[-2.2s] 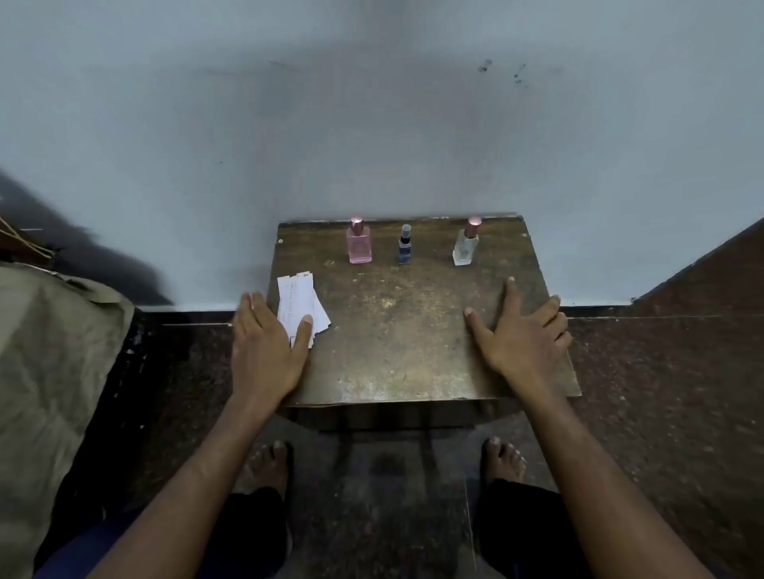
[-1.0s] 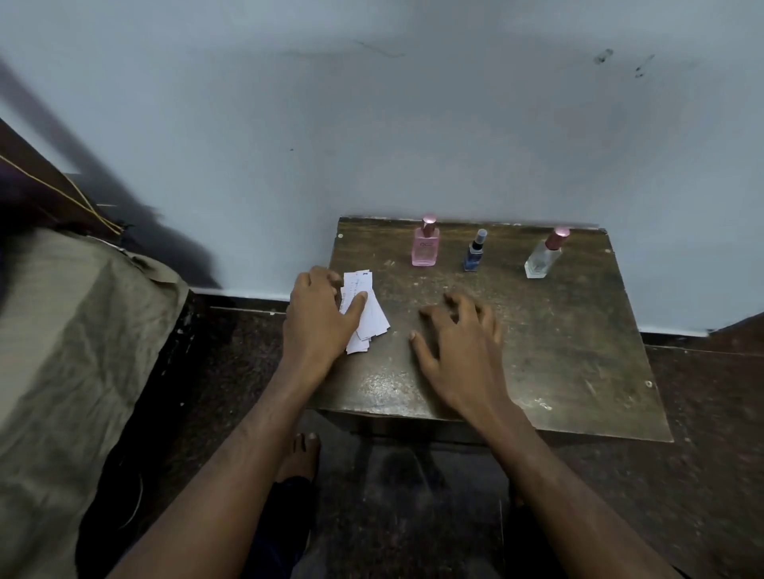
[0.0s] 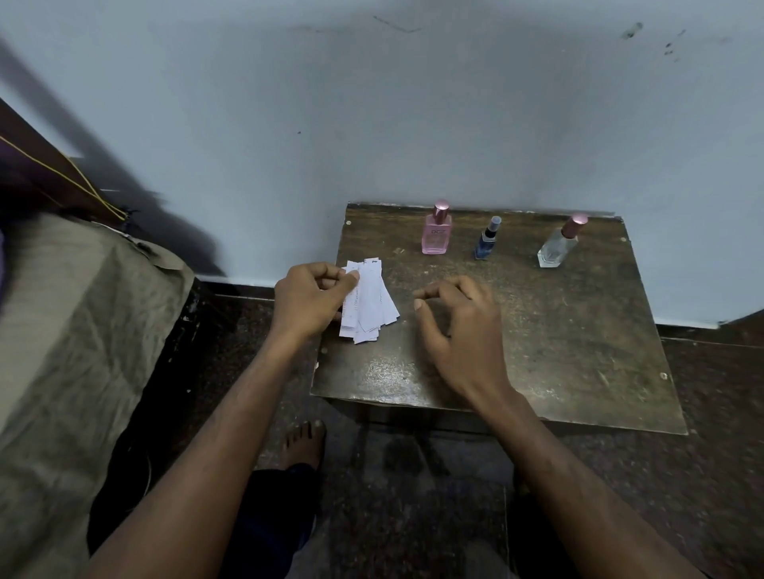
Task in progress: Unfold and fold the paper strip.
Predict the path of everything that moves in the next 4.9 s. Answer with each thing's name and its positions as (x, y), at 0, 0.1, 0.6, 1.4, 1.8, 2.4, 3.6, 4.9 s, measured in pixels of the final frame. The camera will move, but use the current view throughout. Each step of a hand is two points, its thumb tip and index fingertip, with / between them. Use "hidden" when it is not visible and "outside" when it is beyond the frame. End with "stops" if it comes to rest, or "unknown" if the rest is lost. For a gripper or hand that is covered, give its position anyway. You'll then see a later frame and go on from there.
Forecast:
white paper strip: (351, 301) (359, 292) (400, 289) (419, 284) (445, 279) (457, 288) (459, 298) (454, 299)
white paper strip: hidden hidden (386, 311) (410, 314) (422, 284) (414, 288) (411, 307) (371, 291)
left hand: (355, 272)/(350, 281) (364, 268)/(359, 278) (388, 266)/(398, 271) (399, 282)/(406, 282) (411, 281)/(416, 269) (407, 294)/(427, 277) (430, 296)/(432, 300) (386, 273)/(381, 276)
right hand: (420, 300)/(420, 298) (405, 299)/(404, 297) (393, 308)/(390, 318) (432, 308)/(428, 288) (440, 290)/(432, 281) (474, 281)/(467, 287) (437, 298)/(435, 289) (445, 301)/(461, 294)

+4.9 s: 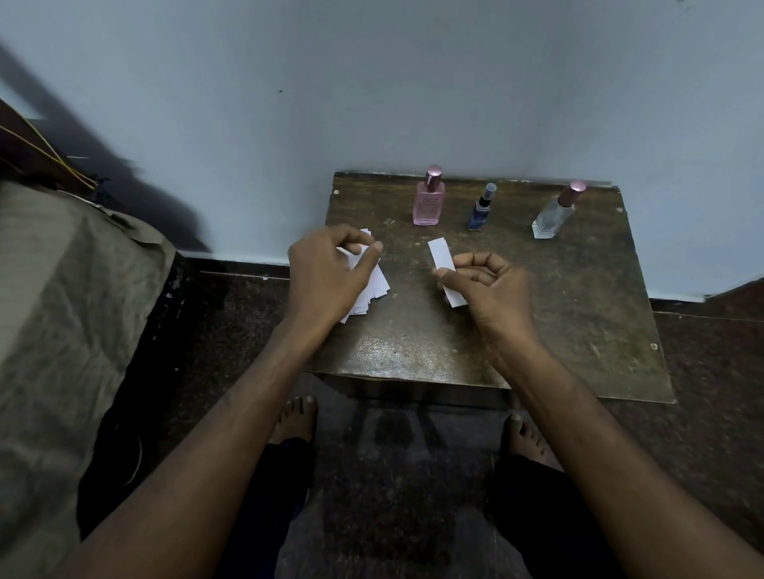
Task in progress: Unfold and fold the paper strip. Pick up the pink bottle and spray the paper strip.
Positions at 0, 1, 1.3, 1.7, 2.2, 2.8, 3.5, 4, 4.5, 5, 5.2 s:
white paper strip: (446, 271) (422, 294) stops
pink perfume bottle: (427, 203) (427, 203) (427, 203) (431, 202) (461, 227) (457, 273) (457, 266) (464, 261) (470, 262) (494, 262) (487, 262)
metallic pink bottle cap: (432, 177) (432, 177) (432, 177) (431, 180) (460, 192) (448, 228) (398, 200) (389, 234) (387, 237) stops
left hand: (375, 244)/(371, 247) (425, 264)/(420, 253) (408, 226)/(400, 207) (433, 217)/(417, 184) (451, 232)/(451, 214) (427, 229)/(436, 211) (400, 197)/(400, 194) (400, 223)/(389, 228) (400, 223)/(389, 225) (417, 239)/(409, 222) (434, 277)/(425, 249)
right hand: (437, 272)/(453, 266) (427, 307)/(426, 305) (433, 288)/(434, 290) (446, 260)/(448, 265) (478, 230)/(486, 219) (458, 256)/(445, 256) (450, 249)/(442, 247) (459, 242)/(448, 240) (464, 241)/(454, 241) (485, 235)/(479, 245) (493, 244)/(467, 231)

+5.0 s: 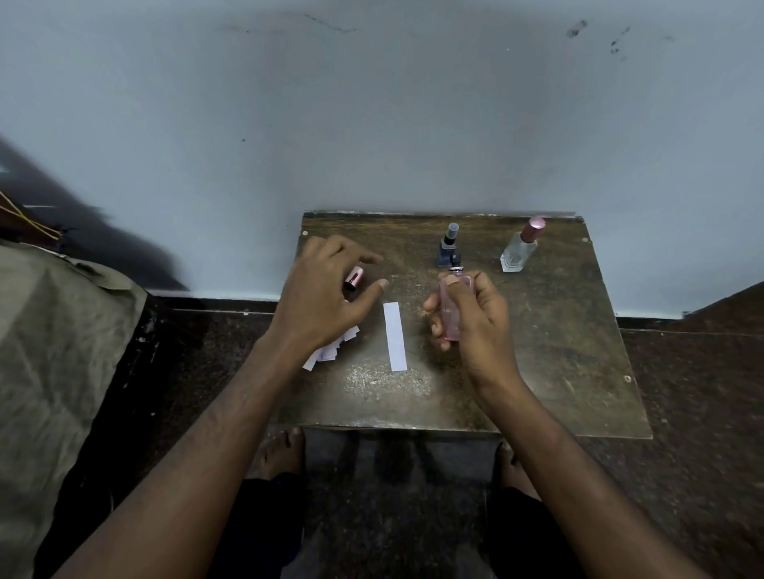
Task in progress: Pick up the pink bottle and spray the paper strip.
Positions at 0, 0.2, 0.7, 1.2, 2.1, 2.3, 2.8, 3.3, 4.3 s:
white paper strip: (395, 337) (395, 337) (393, 338) (402, 350) (353, 493) (356, 488) (359, 459) (361, 480) (335, 465)
pink perfume bottle: (456, 304) (451, 305) (451, 313) (463, 342) outside (472, 553) (428, 506) (435, 539) (450, 530)
left hand: (383, 281)/(375, 263) (402, 318)/(393, 288) (404, 313)/(395, 297) (400, 335)/(391, 327) (317, 452)/(316, 439) (330, 441)/(325, 435) (321, 415)/(321, 416) (323, 428)/(322, 422) (298, 414)/(298, 406)
right hand: (447, 277)/(443, 286) (456, 285)/(431, 271) (453, 288)/(423, 264) (450, 312)/(458, 266) (514, 564)/(534, 496) (443, 514)/(448, 457) (396, 477)/(404, 431) (407, 501)/(404, 454) (422, 495)/(417, 450)

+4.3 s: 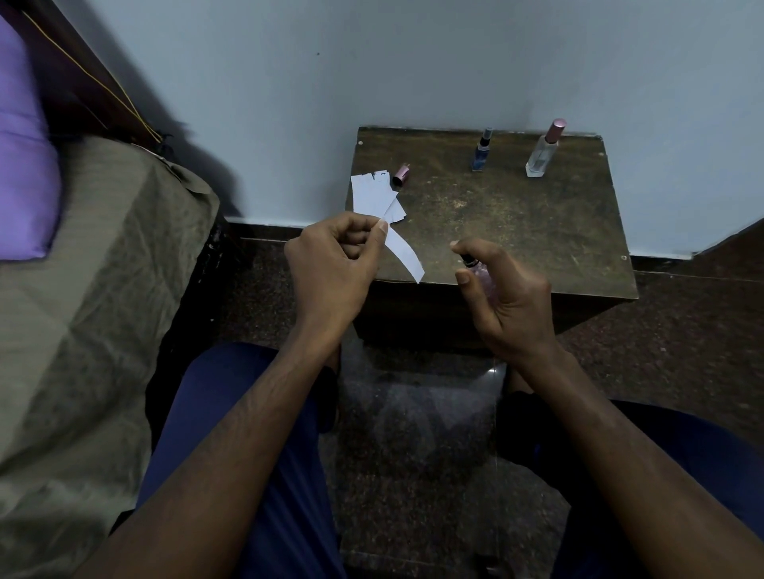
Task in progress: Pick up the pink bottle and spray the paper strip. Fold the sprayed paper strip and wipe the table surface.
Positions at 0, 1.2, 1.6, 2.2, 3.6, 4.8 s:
white paper strip: (405, 252) (397, 244) (403, 247) (410, 255) (424, 252) (480, 261)
pink perfume bottle: (482, 282) (484, 277) (490, 268) (480, 238) (438, 148) (438, 148)
left hand: (381, 218)/(378, 218) (389, 221)/(386, 223) (392, 228)/(387, 234) (397, 233)/(394, 238) (413, 235)/(414, 240) (453, 276)/(459, 267)
right hand: (465, 262)/(461, 243) (449, 273)/(484, 226) (464, 261)/(490, 245) (466, 232)/(475, 210) (435, 170)/(453, 143) (501, 247)/(503, 246)

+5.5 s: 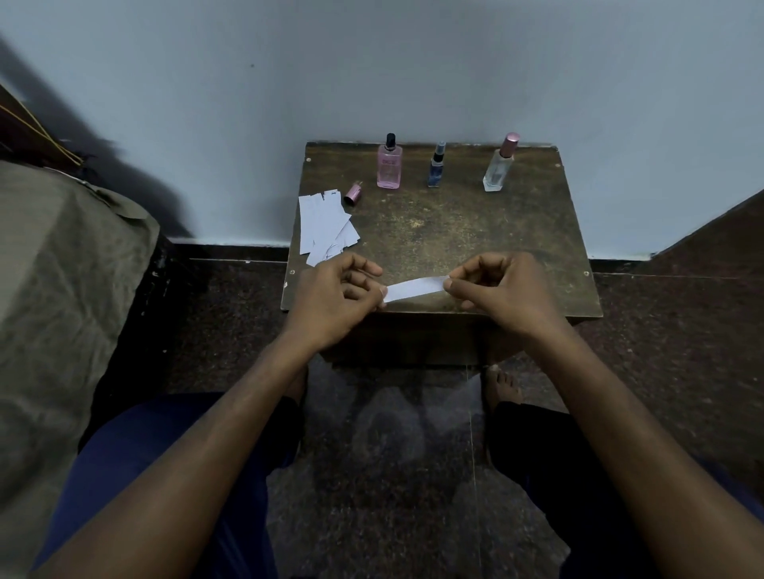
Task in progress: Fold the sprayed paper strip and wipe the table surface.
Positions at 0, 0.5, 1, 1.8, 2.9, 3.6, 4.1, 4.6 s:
white paper strip: (415, 288) (485, 231) (438, 338) (507, 298) (435, 339) (448, 353) (422, 338) (435, 352)
left hand: (380, 291)/(375, 279) (371, 292)/(372, 283) (392, 316)/(382, 261) (391, 343)/(381, 267) (391, 334)/(382, 265) stops
right hand: (448, 284)/(453, 283) (508, 257)/(494, 247) (459, 347)/(460, 344) (489, 298)/(485, 292) (452, 338)/(454, 335) (472, 347)/(472, 342) (447, 338)/(449, 333) (453, 346)/(454, 343)

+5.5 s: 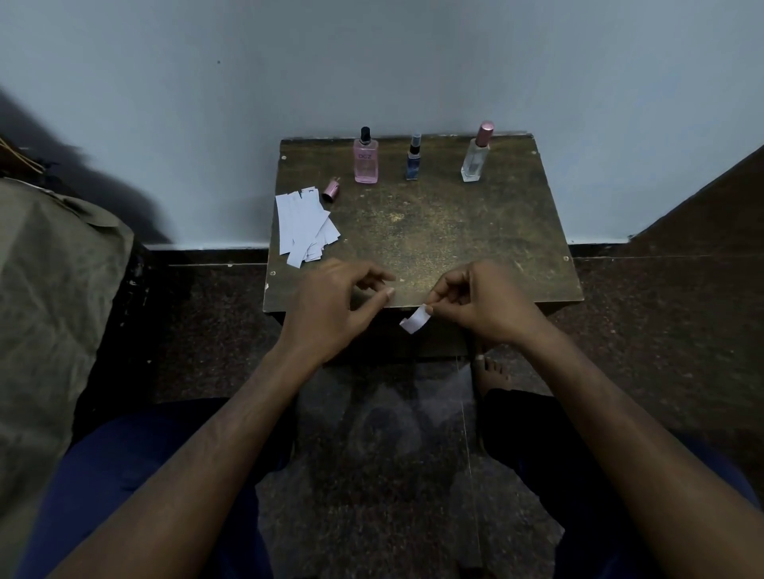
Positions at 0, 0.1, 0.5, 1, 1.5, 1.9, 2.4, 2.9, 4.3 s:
white paper strip: (415, 320) (411, 317) (399, 326) (392, 290) (380, 276) (381, 279) (384, 280) (388, 277) (405, 359)
left hand: (389, 289)/(389, 276) (403, 304)/(400, 292) (407, 314)/(401, 308) (373, 266)/(375, 268) (354, 255)/(353, 255) (358, 259)/(354, 260) (357, 268)/(356, 264) (359, 269)/(358, 265) (387, 357)/(393, 349)
right hand: (430, 310)/(430, 307) (422, 311)/(424, 306) (411, 312)/(415, 288) (409, 278)/(396, 293) (409, 293)/(402, 284) (406, 305)/(402, 291) (416, 296)/(416, 282) (419, 296)/(421, 279) (428, 290)/(439, 252)

